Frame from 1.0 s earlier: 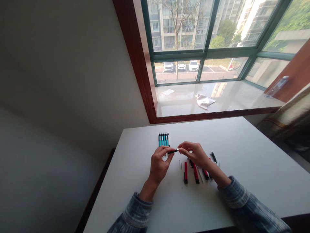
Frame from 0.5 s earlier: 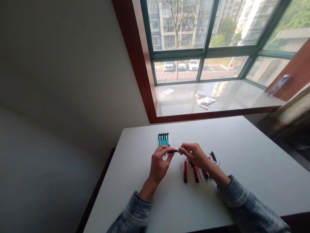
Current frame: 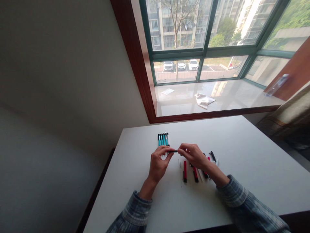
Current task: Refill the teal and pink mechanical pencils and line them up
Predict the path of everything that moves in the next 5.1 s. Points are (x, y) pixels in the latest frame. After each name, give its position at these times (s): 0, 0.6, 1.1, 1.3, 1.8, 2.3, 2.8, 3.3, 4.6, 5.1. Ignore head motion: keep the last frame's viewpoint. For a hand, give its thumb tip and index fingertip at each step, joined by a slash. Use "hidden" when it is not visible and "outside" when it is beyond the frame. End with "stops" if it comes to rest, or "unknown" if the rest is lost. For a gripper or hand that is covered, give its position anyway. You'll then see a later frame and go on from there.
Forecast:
black pencil grip section: (172, 151) (167, 147) (171, 150) (173, 151) (170, 150) (169, 150) (170, 152) (172, 154) (170, 153) (169, 153)
pink mechanical pencil: (185, 171) (185, 171) (183, 167) (177, 165) (174, 161) (172, 161) (173, 161) (173, 162) (170, 158) (170, 157)
thin white refill: hidden (179, 179) (179, 179) (179, 179) (179, 179) (179, 179) (179, 179) (179, 179) (178, 145) (170, 149)
left hand: (174, 153)/(175, 150) (171, 149)/(171, 144) (176, 155)/(173, 152) (176, 157)/(177, 154) (174, 156)/(174, 152) (173, 156)/(173, 152) (174, 157)/(174, 154) (176, 159)/(177, 155) (173, 156)/(171, 152) (173, 156)/(172, 153)
right hand: (177, 150)/(180, 155) (179, 171)/(175, 152) (184, 179)/(178, 154) (179, 176)/(174, 152) (184, 169)/(180, 168) (181, 183)/(180, 184) (181, 162)/(181, 161) (176, 154)/(175, 152) (175, 150)/(176, 149) (176, 154)/(173, 152)

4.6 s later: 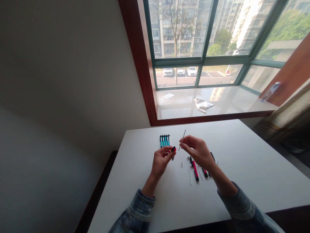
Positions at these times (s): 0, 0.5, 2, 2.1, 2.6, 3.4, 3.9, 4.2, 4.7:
black pencil grip section: (173, 150) (173, 149) (179, 150) (178, 150) (179, 150) (180, 150) (186, 145) (193, 138) (190, 142)
pink mechanical pencil: (174, 153) (174, 152) (175, 153) (175, 154) (175, 154) (176, 153) (179, 155) (170, 149) (171, 149)
thin white refill: (182, 140) (174, 145) (186, 146) (186, 146) (186, 146) (186, 147) (186, 150) (179, 144) (181, 145)
left hand: (177, 151)/(175, 149) (177, 151)/(175, 149) (180, 152)/(180, 150) (180, 152)/(180, 150) (180, 152)/(180, 150) (181, 152)/(181, 150) (182, 154)/(182, 148) (173, 149)/(175, 147) (174, 149)/(176, 148)
right hand: (180, 145)/(180, 145) (180, 149)/(177, 148) (191, 142)/(193, 138) (192, 142)/(193, 137) (191, 143)/(191, 139) (187, 148)/(185, 143) (188, 146)/(189, 145) (193, 140)/(189, 137) (190, 145)/(189, 142)

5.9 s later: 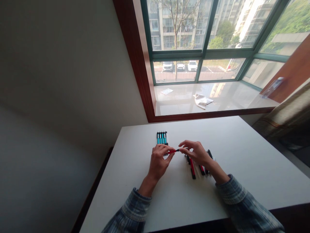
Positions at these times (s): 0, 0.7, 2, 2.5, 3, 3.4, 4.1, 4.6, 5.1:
black pencil grip section: (178, 150) (178, 150) (178, 149) (178, 150) (177, 151) (179, 150) (179, 149) (180, 145) (171, 157)
pink mechanical pencil: (171, 151) (170, 151) (170, 151) (171, 151) (171, 152) (171, 152) (173, 150) (173, 143) (165, 150)
left hand: (174, 152)/(176, 151) (173, 151)/(175, 151) (173, 151)/(174, 151) (174, 152)/(175, 151) (175, 153)/(176, 152) (175, 153)/(176, 152) (174, 151)/(172, 146) (162, 143)/(161, 140) (160, 143)/(160, 139)
right hand: (180, 150)/(179, 149) (181, 148)/(184, 155) (181, 150)/(181, 149) (179, 153)/(180, 151) (180, 151)/(181, 152) (180, 152)/(182, 151) (181, 148)/(183, 151) (182, 145)/(186, 148) (174, 166)/(170, 156)

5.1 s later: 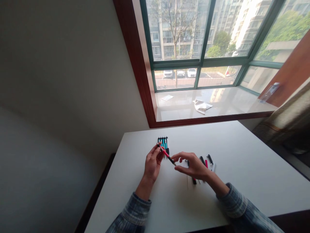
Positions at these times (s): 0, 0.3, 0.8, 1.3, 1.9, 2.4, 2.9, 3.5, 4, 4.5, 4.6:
black pencil grip section: (171, 161) (170, 167) (171, 150) (168, 152) (169, 152) (169, 152) hidden hidden hidden hidden hidden
pink mechanical pencil: (166, 154) (167, 157) (171, 144) (168, 146) (170, 144) stops
black pencil grip section: (188, 164) (188, 164) (188, 164) (188, 164) (188, 164) (188, 164) (178, 160) (173, 155) stops
left hand: (161, 148)/(161, 143) (164, 149)/(165, 146) (156, 147)/(154, 143) (156, 149)/(154, 145) (156, 148)/(157, 147) (161, 149)/(162, 147) (176, 158)/(175, 151) (174, 157)/(174, 155) (174, 155)/(174, 153) (176, 155)/(177, 153) (176, 155)/(177, 154)
right hand: (175, 169)/(171, 159) (172, 177)/(168, 168) (171, 154)/(169, 149) (171, 155)/(169, 154) (172, 157)/(169, 153) (191, 170)/(181, 156) (181, 164)/(175, 152) (185, 161)/(185, 160) (183, 152)/(181, 150) stops

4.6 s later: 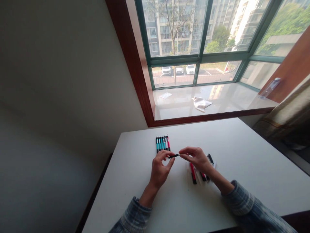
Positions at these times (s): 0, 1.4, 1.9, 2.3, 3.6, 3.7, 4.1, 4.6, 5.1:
pink mechanical pencil: (193, 173) (193, 173) (193, 173) (193, 174) (174, 163) stops
right hand: (180, 155)/(178, 153) (179, 161)/(179, 163) (182, 169)/(178, 156) (198, 190)/(187, 160) (189, 173)/(187, 171) (188, 170)/(188, 172) (185, 157)/(183, 157) (175, 160)/(171, 154) (180, 156)/(177, 156)

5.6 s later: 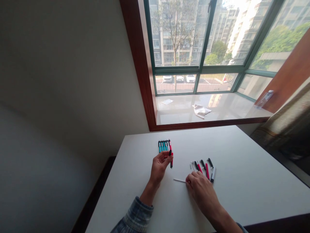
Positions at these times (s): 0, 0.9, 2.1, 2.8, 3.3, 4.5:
black pencil grip section: (170, 153) (175, 157) (175, 156) (154, 147) (163, 152) (170, 155)
pink mechanical pencil: (171, 160) (176, 162) (176, 160) (159, 155) (163, 155) (167, 158)
thin white refill: (182, 181) (179, 150) (176, 152) (154, 141) hidden (178, 150)
left hand: (174, 156)/(173, 153) (178, 160)/(178, 157) (179, 159)/(177, 156) (159, 150)/(157, 148) (165, 154)/(165, 151) (172, 157)/(172, 154)
right hand: (189, 180)/(188, 185) (178, 154)/(178, 153) (190, 164)/(189, 167) (164, 164)/(162, 168) (178, 149)/(177, 149) (181, 148)/(180, 148)

